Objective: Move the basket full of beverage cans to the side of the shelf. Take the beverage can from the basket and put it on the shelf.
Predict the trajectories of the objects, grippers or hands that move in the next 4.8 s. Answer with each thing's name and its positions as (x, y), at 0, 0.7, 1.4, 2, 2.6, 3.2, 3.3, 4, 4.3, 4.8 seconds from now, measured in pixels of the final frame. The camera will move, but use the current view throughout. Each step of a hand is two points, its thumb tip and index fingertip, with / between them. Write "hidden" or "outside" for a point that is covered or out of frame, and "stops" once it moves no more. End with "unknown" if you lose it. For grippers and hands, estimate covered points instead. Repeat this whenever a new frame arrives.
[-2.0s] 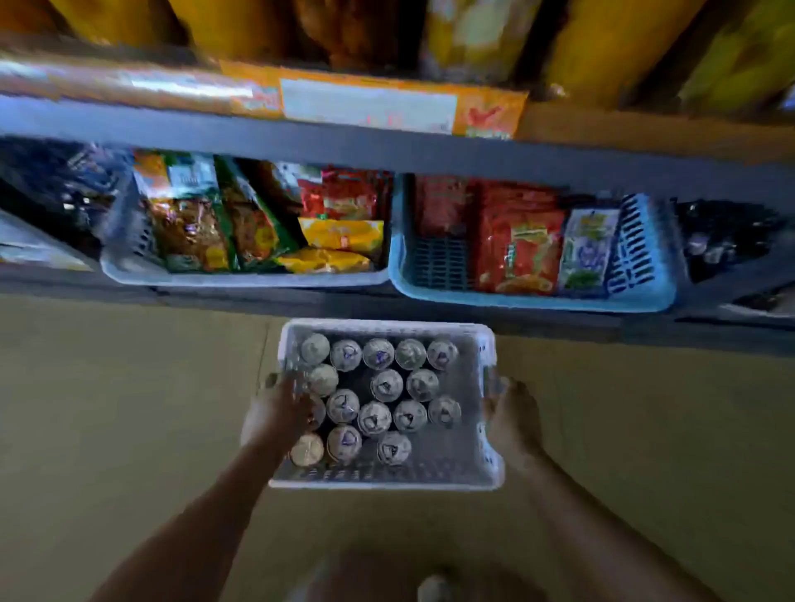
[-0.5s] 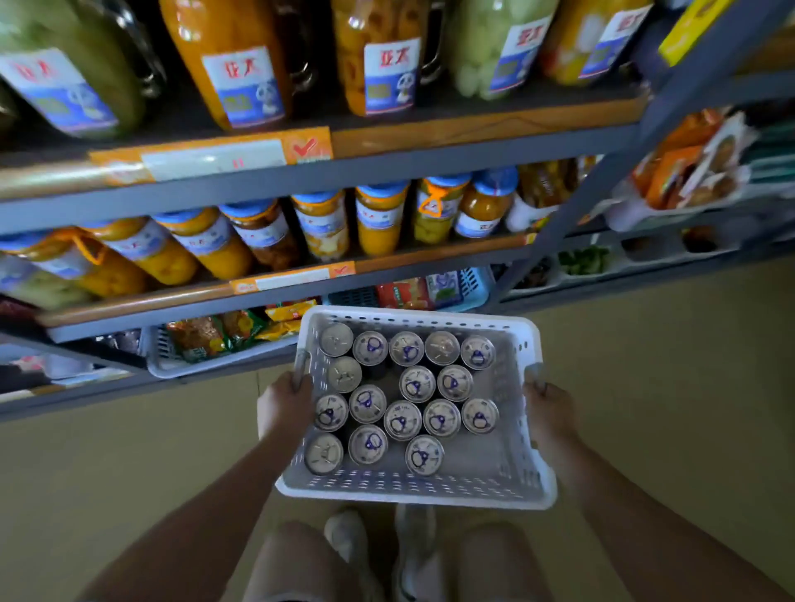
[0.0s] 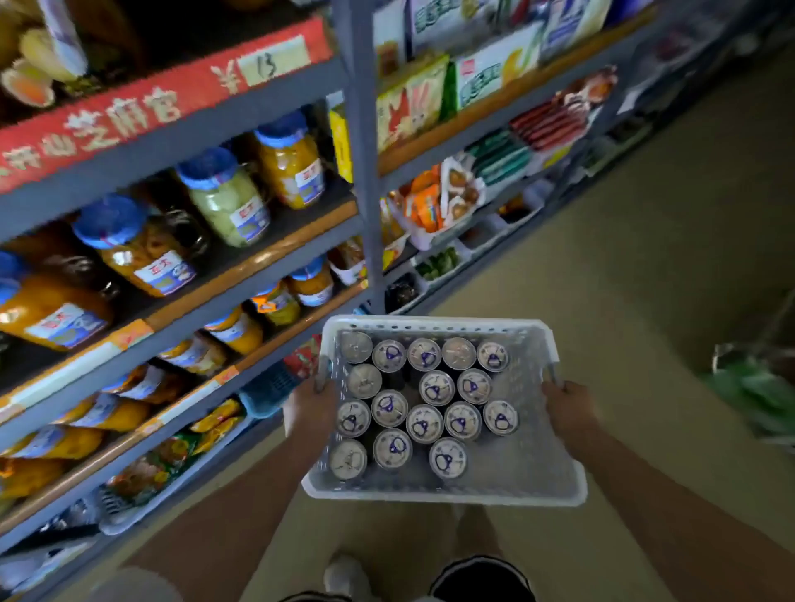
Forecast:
white plastic basket: (441, 410) (705, 218) outside outside outside outside outside outside outside outside
left hand: (331, 385)/(331, 400) (610, 177)/(610, 183) (768, 73)/(774, 68) outside outside outside outside outside outside outside
right hand: (542, 378)/(544, 401) (792, 254)/outside outside outside outside outside outside outside outside outside

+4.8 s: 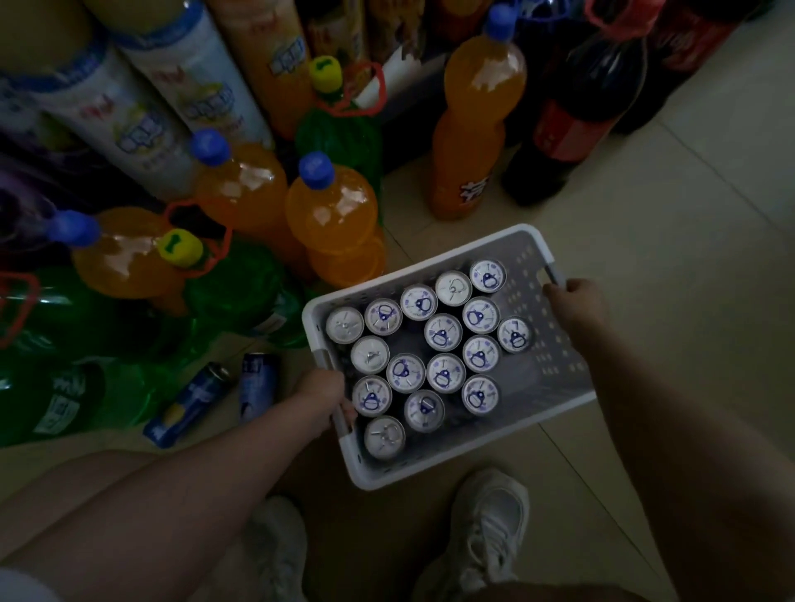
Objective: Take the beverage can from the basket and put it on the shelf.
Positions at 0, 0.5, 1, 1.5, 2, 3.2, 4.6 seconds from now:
blue and white almond drink can: (383, 317) (379, 317) (384, 321) (394, 298) hidden hidden hidden
left hand: (338, 381)/(348, 391) (331, 366)/(338, 342) (324, 364)/(337, 329) (342, 343)/(346, 297) unknown
right hand: (548, 286)/(550, 297) (388, 324)/(368, 301) (390, 331)/(373, 290) (393, 323)/(385, 271) unknown

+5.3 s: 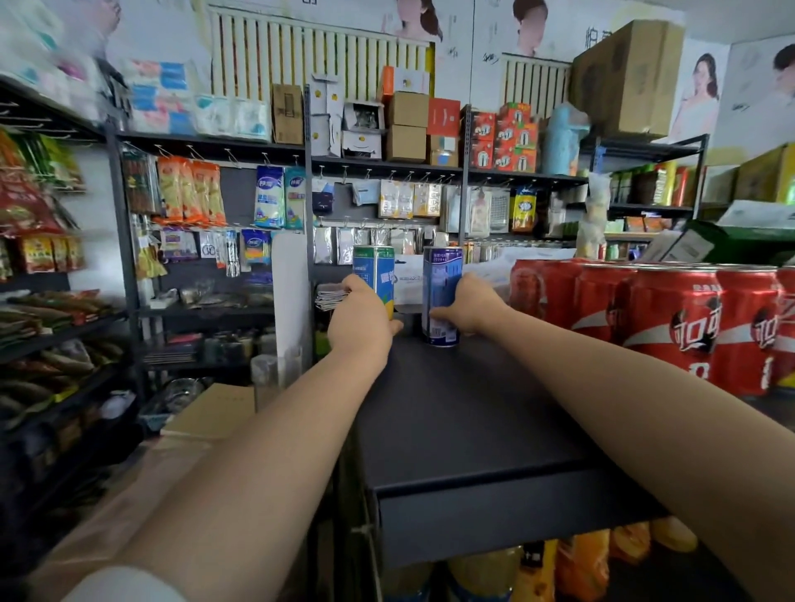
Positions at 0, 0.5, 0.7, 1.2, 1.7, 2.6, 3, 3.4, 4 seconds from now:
blue can with yellow fruit: (374, 285) (420, 340) stops
left hand: (395, 323)/(351, 288) (416, 295)/(395, 290) (529, 364)/(483, 348) outside outside outside outside outside outside
right hand: (430, 311)/(455, 297) (467, 281)/(483, 300) (589, 318)/(593, 336) outside unknown

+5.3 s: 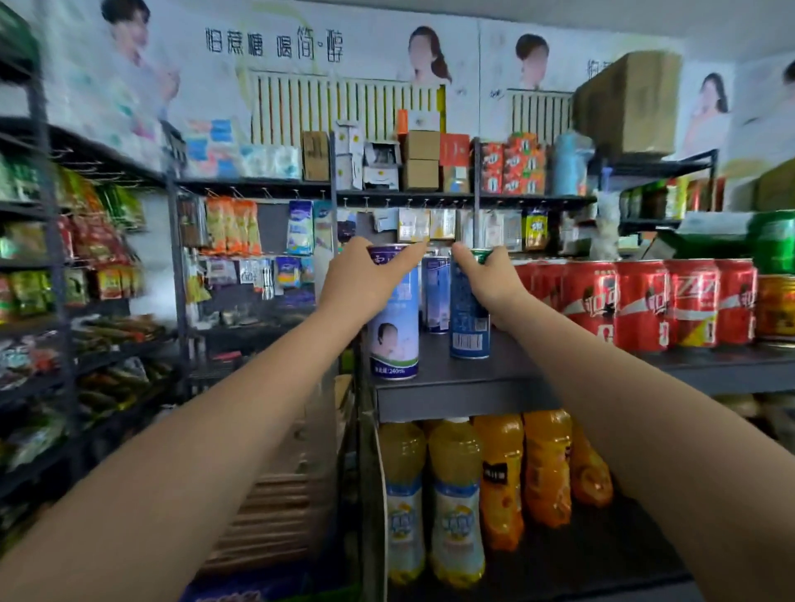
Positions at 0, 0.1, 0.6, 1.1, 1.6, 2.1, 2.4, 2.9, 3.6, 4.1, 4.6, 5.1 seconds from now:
blue and white almond drink can: (394, 313) (398, 311) (462, 308) (533, 304) (486, 301) (476, 298) (471, 296) (455, 294) (437, 295) (438, 293) stops
blue can with yellow fruit: (470, 305) (464, 304) (461, 304) (458, 304) (405, 305) (401, 304) (401, 303) (379, 306) (384, 304) (385, 302) (385, 299) (379, 290)
left hand: (425, 239)/(384, 266) (427, 241)/(392, 263) (479, 342)/(469, 330) (480, 313)/(453, 290) (426, 311)/(395, 269) (424, 295)/(402, 255) (417, 289)/(396, 255) (389, 294)/(360, 243) (399, 320)/(366, 283) (407, 332)/(368, 287) (391, 321)/(375, 296) (530, 369)/(508, 345)
right hand: (453, 237)/(474, 259) (446, 243)/(468, 263) (471, 261)/(484, 256) (507, 280)/(549, 256) (462, 280)/(488, 250) (462, 282)/(479, 256) (458, 281)/(475, 258) (450, 291)/(467, 275) (440, 294)/(456, 268) (445, 287)/(457, 268) (449, 280)/(454, 268) (615, 405)/(612, 401)

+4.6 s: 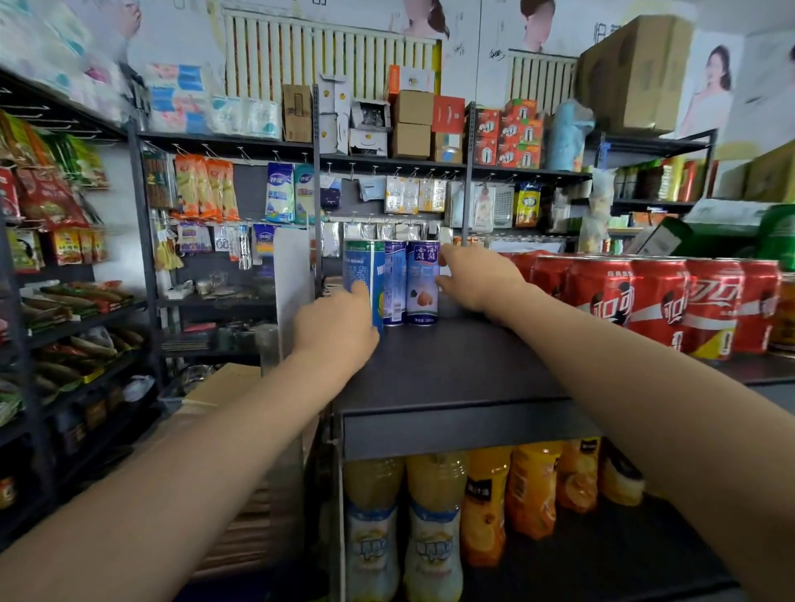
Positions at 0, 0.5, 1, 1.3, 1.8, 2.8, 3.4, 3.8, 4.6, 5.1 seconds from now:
blue and white almond drink can: hidden hidden outside outside outside outside outside outside (430, 306) (426, 295)
blue and white almond drink can: hidden hidden outside outside outside outside outside outside (497, 284) (466, 287)
left hand: (368, 319)/(351, 288) (535, 405)/(508, 369) outside outside outside outside outside outside (467, 244)/(424, 243) (461, 259)/(427, 225)
right hand: (437, 271)/(444, 257) (637, 456)/(628, 440) outside outside outside outside outside outside (477, 220)/(522, 230) (449, 246)/(475, 239)

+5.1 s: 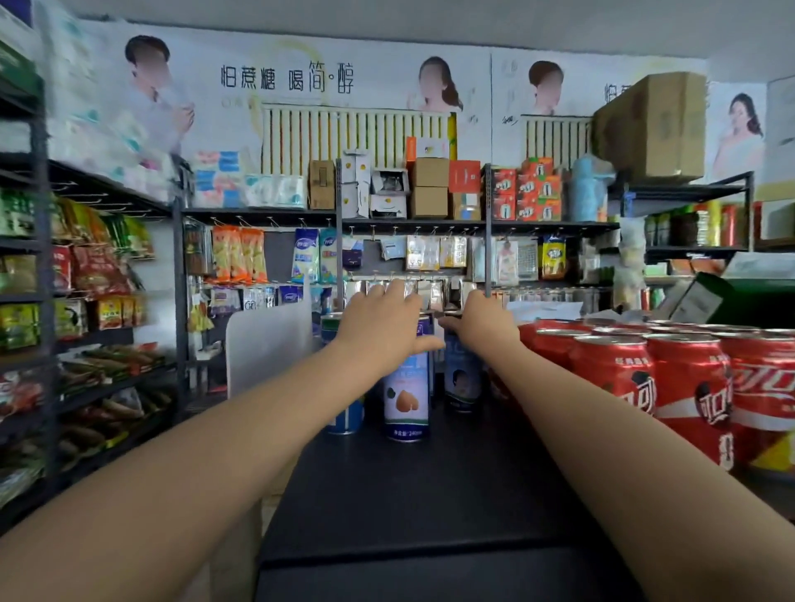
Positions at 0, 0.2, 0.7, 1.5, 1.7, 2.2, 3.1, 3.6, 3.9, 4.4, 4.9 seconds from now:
blue can with yellow fruit: (343, 379) (343, 379) (343, 379) (338, 379) (336, 382) (338, 385) (480, 519) hidden hidden hidden hidden
blue and white almond drink can: (407, 379) (405, 381) (392, 369) (394, 370) (445, 366) (446, 368) (594, 482) hidden hidden hidden hidden
blue and white almond drink can: (463, 362) (455, 361) (452, 359) (446, 373) hidden hidden hidden hidden hidden hidden hidden
left hand: (445, 337)/(410, 298) (417, 392)/(415, 312) (391, 375)/(399, 310) (361, 331)/(350, 298) (364, 361)/(351, 317) (371, 354)/(360, 310) outside unknown
right hand: (441, 318)/(471, 308) (448, 341)/(464, 309) (466, 345)/(463, 311) (377, 337)/(404, 317) (428, 327)/(455, 308) (431, 339)/(465, 306) outside unknown

